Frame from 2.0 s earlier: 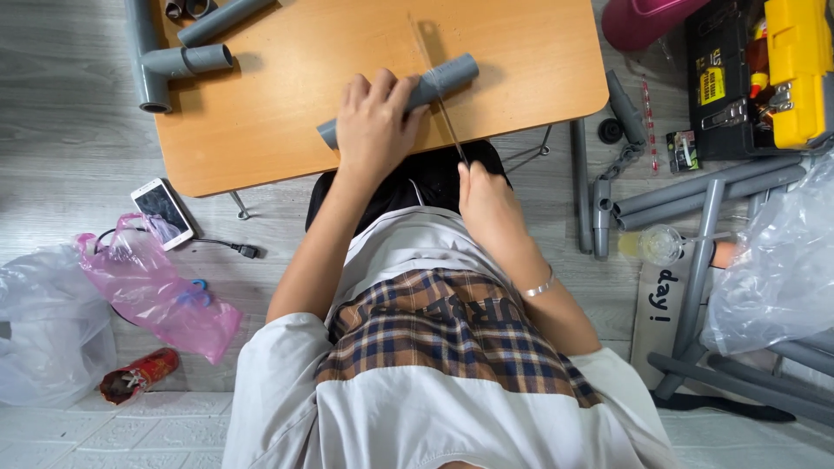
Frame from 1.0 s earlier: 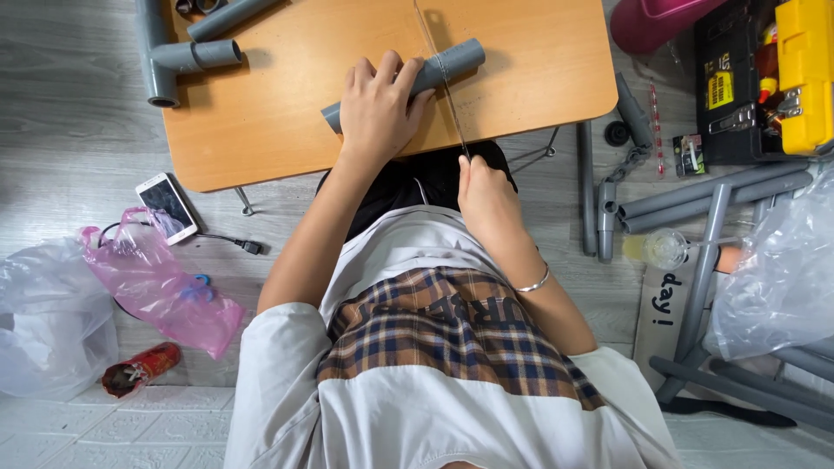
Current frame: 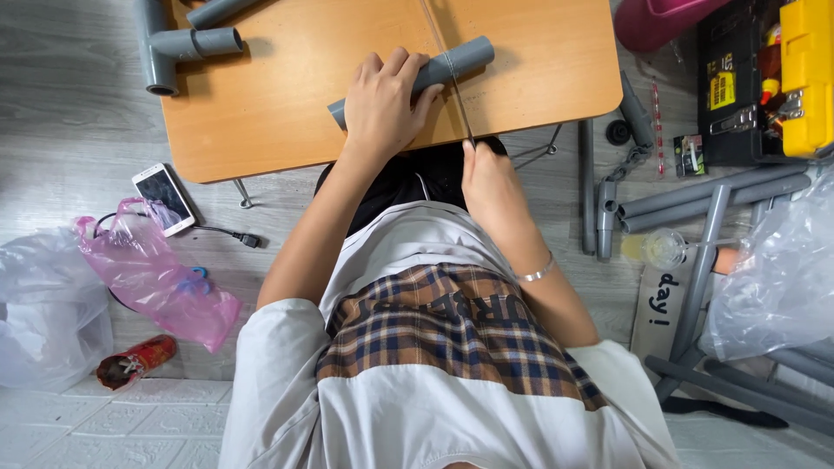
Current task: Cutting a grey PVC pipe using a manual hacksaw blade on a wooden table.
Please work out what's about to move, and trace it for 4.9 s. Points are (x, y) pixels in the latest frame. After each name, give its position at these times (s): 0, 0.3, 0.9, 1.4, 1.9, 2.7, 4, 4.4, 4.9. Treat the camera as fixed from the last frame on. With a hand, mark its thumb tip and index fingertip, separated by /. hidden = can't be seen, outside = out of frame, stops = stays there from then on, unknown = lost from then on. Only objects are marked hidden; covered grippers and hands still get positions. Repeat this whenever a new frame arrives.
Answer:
hacksaw blade: (448, 68) (449, 69) (454, 68) (454, 78) (446, 77) (447, 79) (449, 89) (448, 94) (442, 82)
left hand: (437, 85)/(421, 64) (438, 88)/(423, 65) (443, 91)/(428, 66) (441, 95)/(423, 72) (432, 103)/(414, 81) (430, 98)/(413, 72) stops
right hand: (466, 150)/(469, 181) (464, 140)/(469, 172) (471, 139)/(477, 171) (469, 153)/(476, 185) (472, 155)/(480, 167) (468, 158)/(475, 174) (469, 164)/(477, 184) (470, 167)/(480, 187) (463, 155)/(475, 174)

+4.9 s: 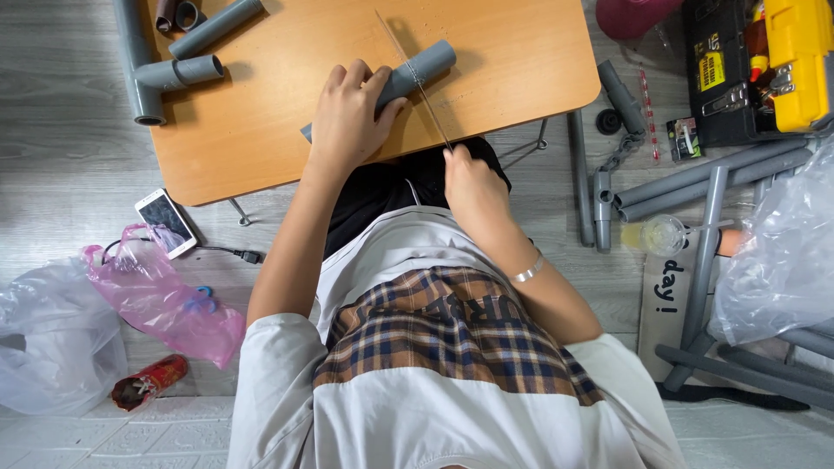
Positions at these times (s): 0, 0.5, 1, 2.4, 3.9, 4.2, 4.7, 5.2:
short grey PVC pipe: (379, 95) (380, 105) (380, 107) (379, 106) (390, 106) (388, 104) (386, 119) (382, 108)
left hand: (402, 98)/(385, 75) (406, 104)/(386, 83) (408, 109)/(385, 86) (406, 106)/(390, 80) (418, 105)/(394, 88) (418, 105)/(391, 90) (413, 114)/(397, 97) (415, 109)/(388, 88)

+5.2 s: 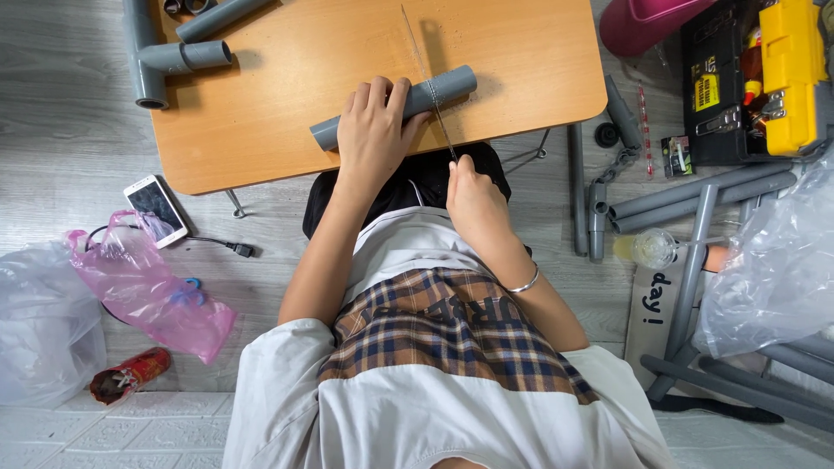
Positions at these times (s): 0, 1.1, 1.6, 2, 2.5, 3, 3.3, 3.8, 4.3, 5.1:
hacksaw blade: (430, 86) (424, 90) (421, 76) (421, 78) (419, 73) (429, 103) (432, 89) (428, 81) (436, 108) (435, 91)
left hand: (426, 111)/(401, 89) (420, 110)/(396, 93) (425, 116)/(401, 98) (419, 104)/(396, 84) (417, 99)/(389, 78) (419, 95)/(389, 75) (430, 114)/(403, 94) (418, 110)/(401, 84) (416, 103)/(398, 77) (421, 121)/(405, 89)

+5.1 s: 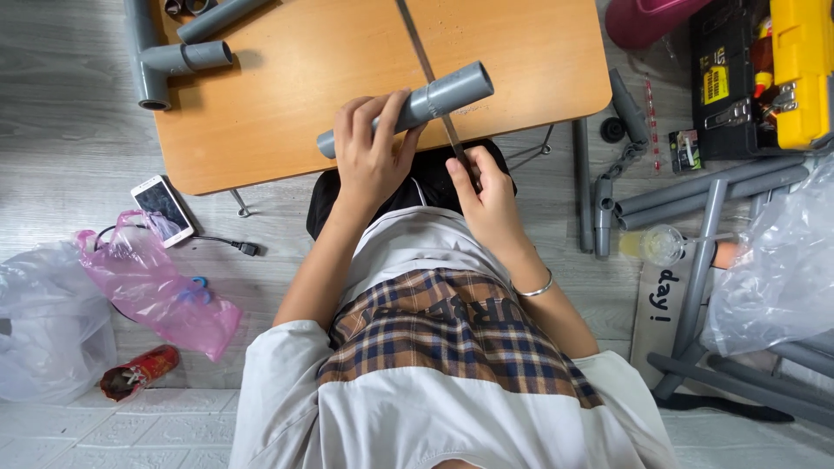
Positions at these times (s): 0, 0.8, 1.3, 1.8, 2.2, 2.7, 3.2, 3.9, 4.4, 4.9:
short grey PVC pipe: (405, 112) (388, 109) (393, 108) (412, 119) (399, 113) (411, 125) (411, 129) (406, 129) (412, 142) (405, 129)
hacksaw blade: (435, 89) (393, 76) (408, 78) (445, 83) (438, 102) (446, 95) (440, 89) (436, 95) (451, 134) (445, 122)
left hand: (421, 119)/(404, 87) (393, 120)/(370, 105) (398, 124)/(374, 101) (428, 129)/(410, 101) (427, 121)/(409, 94) (435, 127)/(416, 104) (436, 130)/(417, 105) (434, 131)/(414, 108) (440, 146)/(420, 119) (430, 131)/(411, 106)
right hand: (453, 163)/(454, 173) (445, 155)/(434, 172) (450, 147)/(435, 168) (458, 162)/(456, 167) (463, 187)/(469, 187) (461, 178)/(469, 180) (462, 175)/(466, 179) (460, 173)/(460, 187) (470, 215)/(478, 220) (466, 198)/(475, 217)

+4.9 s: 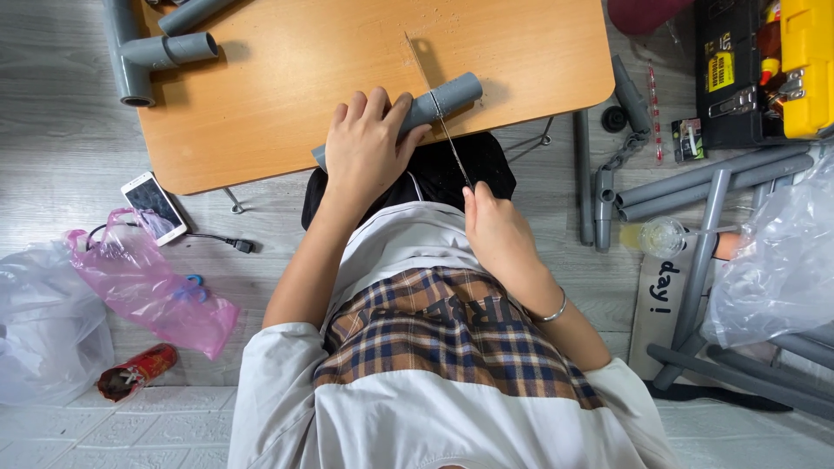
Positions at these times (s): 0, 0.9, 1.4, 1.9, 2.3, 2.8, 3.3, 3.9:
short grey PVC pipe: (399, 122) (390, 108) (396, 107) (400, 114) (397, 110) (398, 108) (397, 108) (463, 129)
hacksaw blade: (440, 115) (429, 87) (432, 85) (434, 78) (429, 74) (433, 75) (441, 106) (500, 103)
left hand: (425, 125)/(405, 99) (422, 111)/(396, 89) (425, 109)/(400, 88) (428, 114)/(405, 90) (424, 113)/(400, 89) (429, 111)/(400, 90) (425, 106)/(396, 88) (487, 133)/(473, 107)
right hand: (463, 194)/(472, 212) (454, 165)/(464, 191) (454, 163)/(463, 185) (452, 158)/(462, 180) (448, 154)/(459, 179) (450, 159)/(459, 185) (463, 183)/(476, 213) (518, 190)/(515, 198)

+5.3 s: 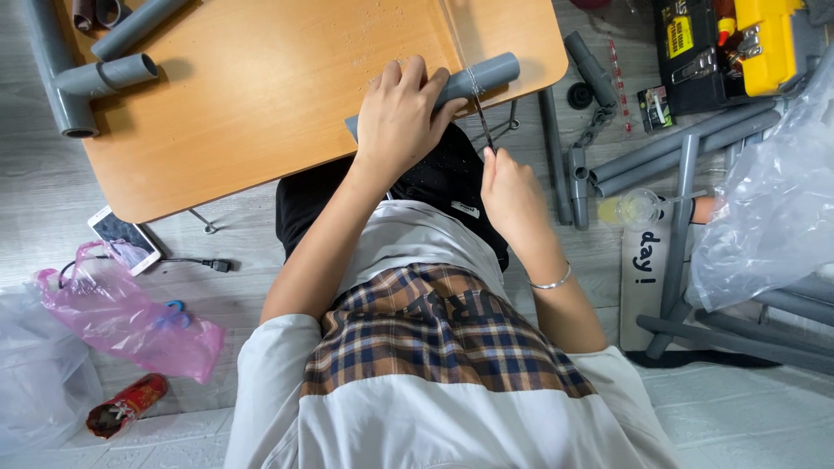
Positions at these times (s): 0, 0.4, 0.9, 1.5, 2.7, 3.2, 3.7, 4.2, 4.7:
short grey PVC pipe: (433, 98) (424, 83) (435, 91) (416, 79) (407, 76) (406, 88) (413, 89) (402, 82) (370, 83)
hacksaw blade: (468, 74) (469, 84) (472, 80) (459, 78) (455, 81) (438, 59) (448, 61) (442, 65) (408, 62)
left hand: (462, 99)/(434, 81) (457, 88)/(428, 71) (461, 91)/(431, 75) (447, 79)/(413, 66) (437, 75)/(406, 63) (436, 89)/(404, 72) (437, 93)/(411, 81) (423, 85)/(395, 74) (392, 77)/(362, 72)
right hand: (487, 155)/(494, 182) (493, 161)/(499, 192) (490, 160)/(498, 190) (487, 159)/(497, 189) (478, 158)/(489, 191) (461, 133)/(470, 163) (470, 142)/(480, 149) (467, 149)/(476, 162) (436, 146)/(446, 158)

